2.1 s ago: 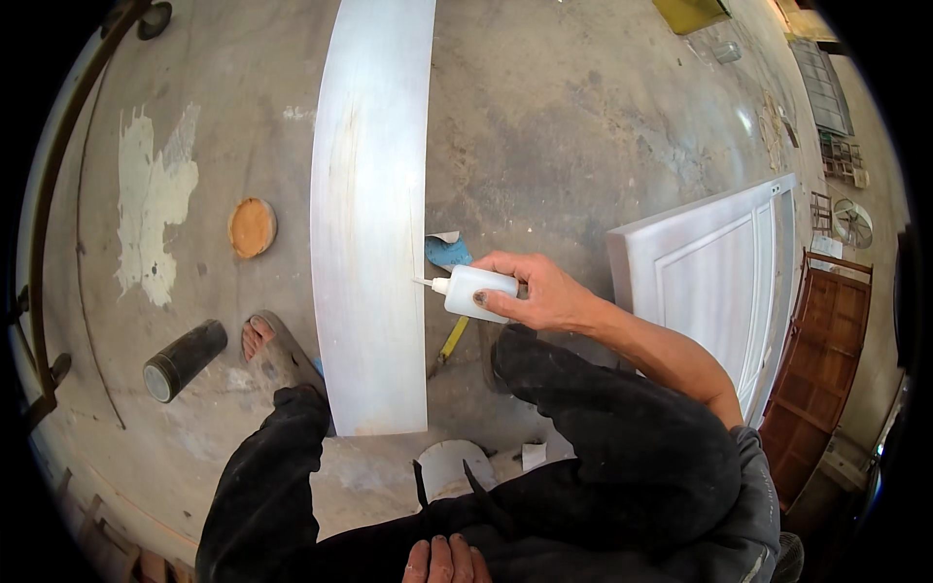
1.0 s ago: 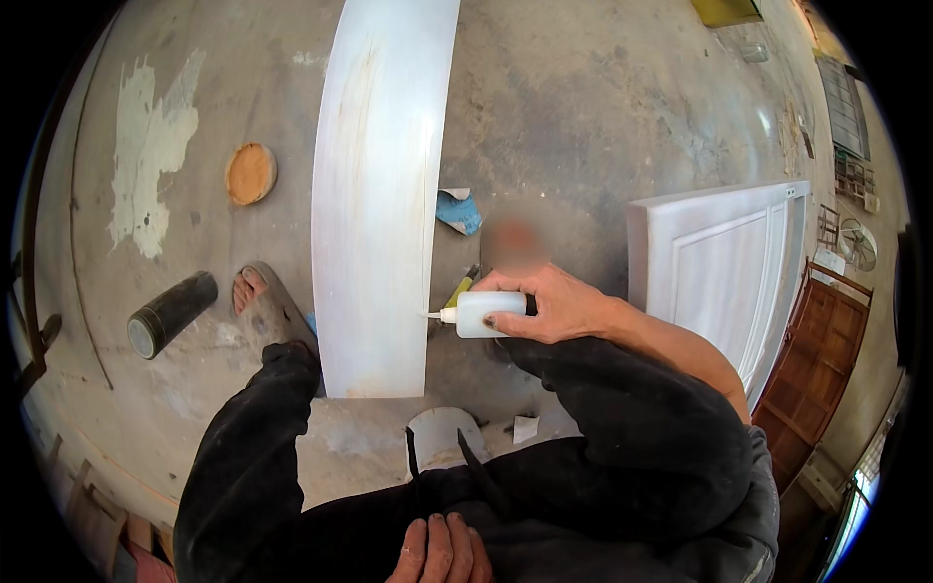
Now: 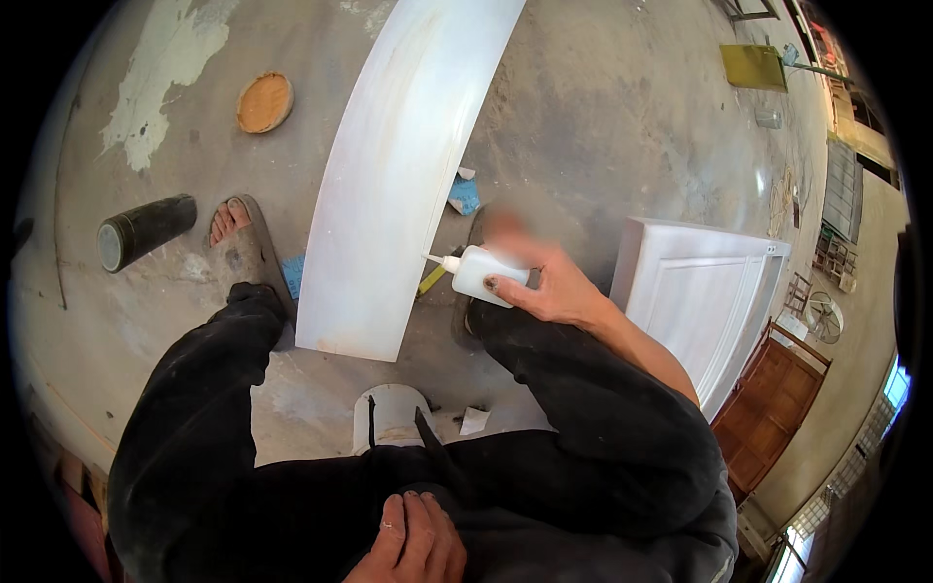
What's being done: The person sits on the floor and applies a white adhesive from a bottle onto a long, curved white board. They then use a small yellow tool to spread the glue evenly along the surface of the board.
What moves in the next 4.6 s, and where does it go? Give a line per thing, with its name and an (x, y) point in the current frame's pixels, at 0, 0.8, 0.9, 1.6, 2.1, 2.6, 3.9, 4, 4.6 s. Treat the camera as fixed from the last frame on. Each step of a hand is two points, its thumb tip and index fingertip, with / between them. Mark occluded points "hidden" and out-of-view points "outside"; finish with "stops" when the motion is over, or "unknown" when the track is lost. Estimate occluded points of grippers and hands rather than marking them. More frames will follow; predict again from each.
white plastic glue bottle: (488, 277) (481, 305) (479, 312) (468, 277) (461, 303) (448, 340) (429, 349) (428, 350) (443, 310)
left hand: (426, 533)/(422, 512) (431, 541)/(424, 521) (430, 542)/(425, 522) (429, 550)/(424, 528) (430, 552)/(425, 529) (431, 560)/(426, 535) (437, 568)/(432, 539) stops
right hand: (493, 286)/(482, 258) (486, 314)/(470, 291) (484, 320)/(466, 297) (471, 287)/(461, 258) (465, 312)/(454, 288) (456, 349)/(442, 328) (435, 359)/(427, 339) (434, 360)/(425, 340) (448, 319)/(441, 296)

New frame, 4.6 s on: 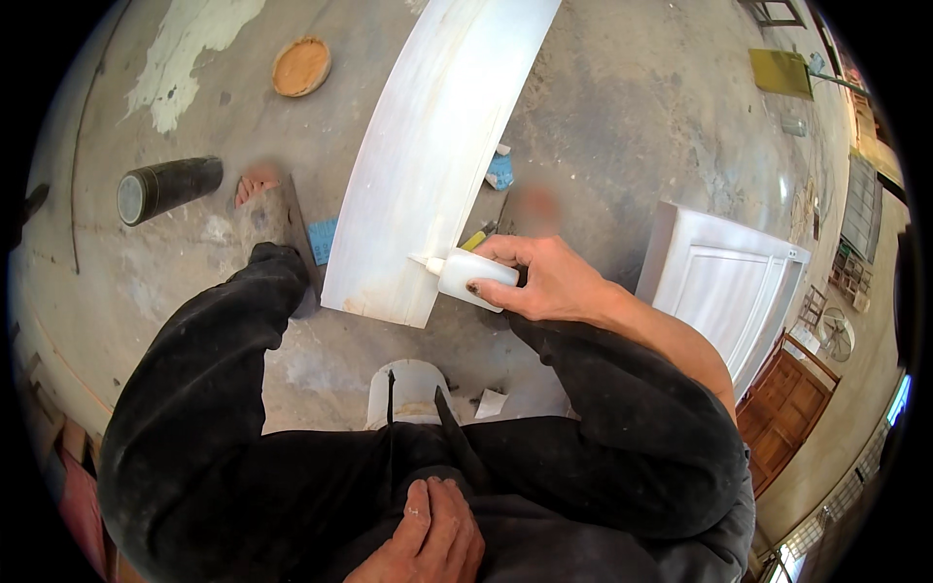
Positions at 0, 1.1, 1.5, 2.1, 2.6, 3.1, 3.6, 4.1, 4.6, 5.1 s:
white plastic glue bottle: (475, 278) (493, 219) (504, 180) (515, 166) (528, 118) (532, 46) (536, 12) (533, 18) (526, 45) (523, 60)
left hand: (446, 552)/(447, 518) (436, 544)/(440, 504) (434, 542)/(439, 501) (434, 536)/(440, 492) (432, 530)/(438, 486) (437, 517)/(439, 480) (412, 485)/(410, 450) (416, 492)/(415, 453) (411, 489)/(408, 458) (435, 517)/(436, 477)
right hand: (481, 287)/(473, 266) (498, 225)/(498, 211) (511, 185)/(509, 173) (520, 166)/(518, 162) (533, 116)/(530, 115) (540, 41)/(534, 48) (539, 6)/(536, 19) (537, 12)/(535, 25) (530, 39)/(528, 48) (529, 57)/(526, 63)

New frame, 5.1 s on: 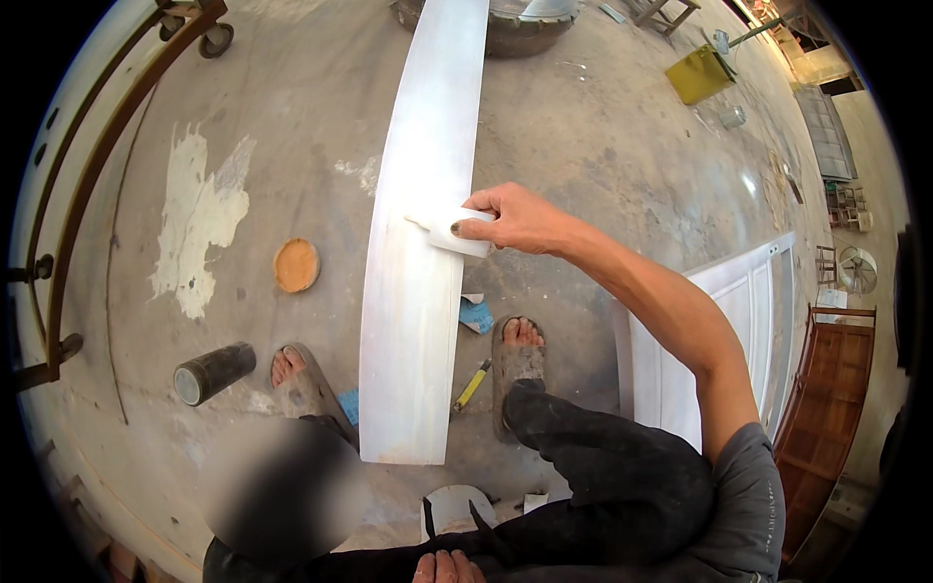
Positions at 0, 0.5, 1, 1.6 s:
white plastic glue bottle: (459, 230) (460, 246) (460, 253) (455, 288)
right hand: (461, 232)/(465, 227) (458, 247)/(463, 239) (456, 256)/(461, 248) (456, 293)/(460, 280)

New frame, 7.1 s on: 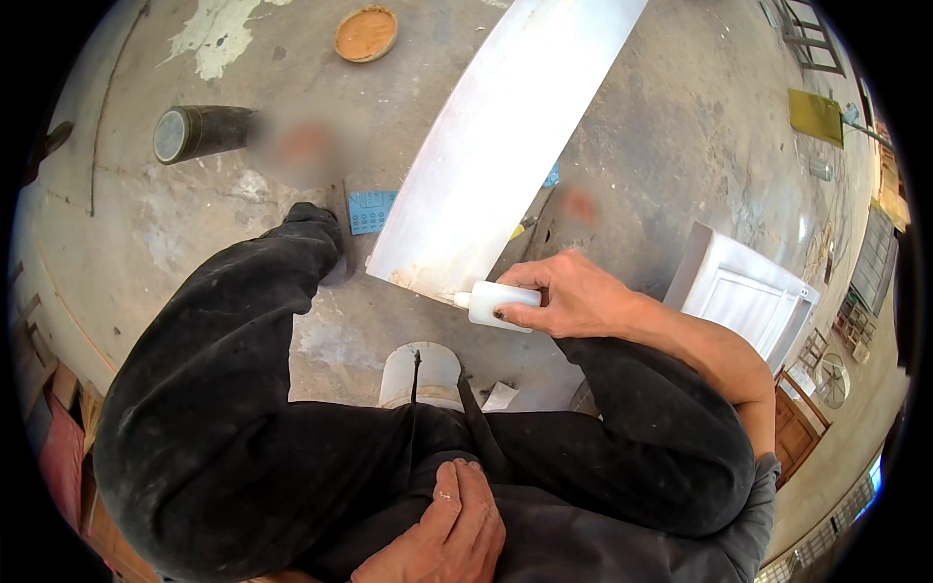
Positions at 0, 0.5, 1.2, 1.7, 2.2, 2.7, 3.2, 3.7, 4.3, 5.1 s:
white plastic glue bottle: (501, 306) (514, 284) (572, 168) (589, 105) (601, 114) stops
yellow utility knife: (519, 230) (519, 230) (519, 230) (519, 230) (519, 230) (515, 250) (589, 381) (484, 410) (546, 394) (544, 376)
right hand: (508, 312)/(505, 292) (516, 297)/(513, 281) (549, 178)/(562, 163) (563, 115)/(578, 111) (504, 222)/(513, 204) (498, 230)/(496, 221) (533, 282)/(524, 274) (454, 359)/(458, 338) (474, 327)/(504, 286) (480, 329)/(503, 290)

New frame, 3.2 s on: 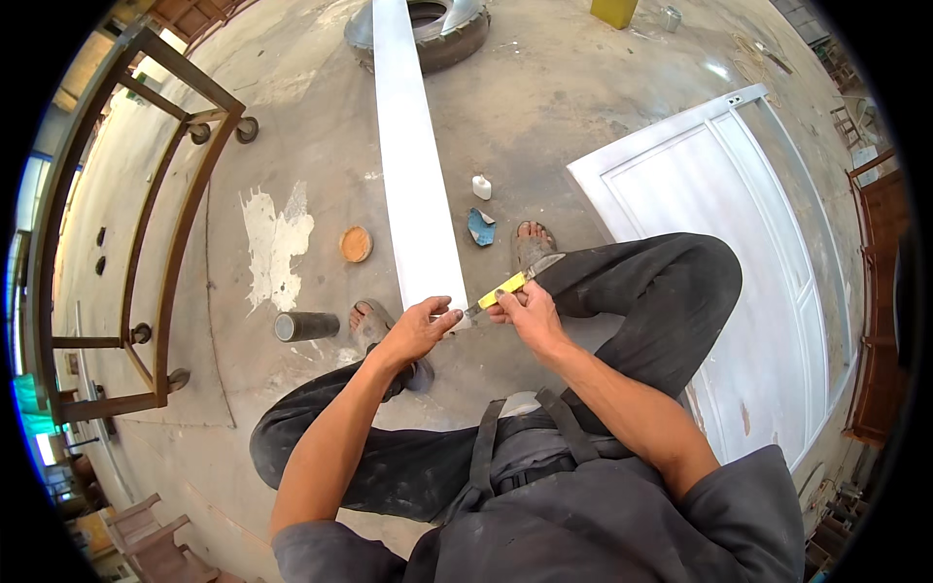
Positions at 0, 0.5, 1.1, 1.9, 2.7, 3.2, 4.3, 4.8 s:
yellow utility knife: (503, 290) (469, 346) (482, 311) (481, 307) (499, 299) (500, 300) (499, 289) (501, 298)
left hand: (458, 317)/(449, 309) (437, 351)/(435, 355) (389, 244)/(387, 253) (417, 240)/(432, 257) (425, 238)/(440, 255) stops
right hand: (503, 292)/(503, 294) (485, 361)/(486, 352) (500, 345)/(493, 307) (510, 347)/(499, 312) (517, 338)/(507, 303) (516, 332)/(506, 300) stops

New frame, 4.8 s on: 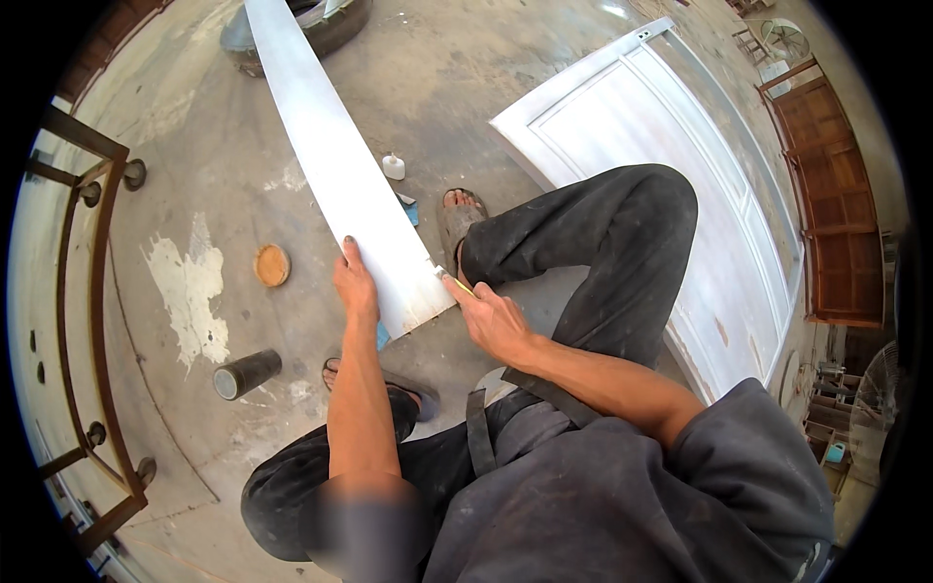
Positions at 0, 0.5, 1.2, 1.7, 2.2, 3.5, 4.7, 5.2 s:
yellow utility knife: (458, 284) (454, 279) (449, 273) (441, 262) (435, 256) (433, 243) (425, 236) (419, 233)
right hand: (467, 306)/(448, 277) (463, 299)/(443, 271) (457, 293)/(437, 265) (454, 286)/(434, 258) (446, 279)/(428, 250) (447, 271)/(427, 241) (437, 259)/(417, 232) (435, 253)/(417, 228)

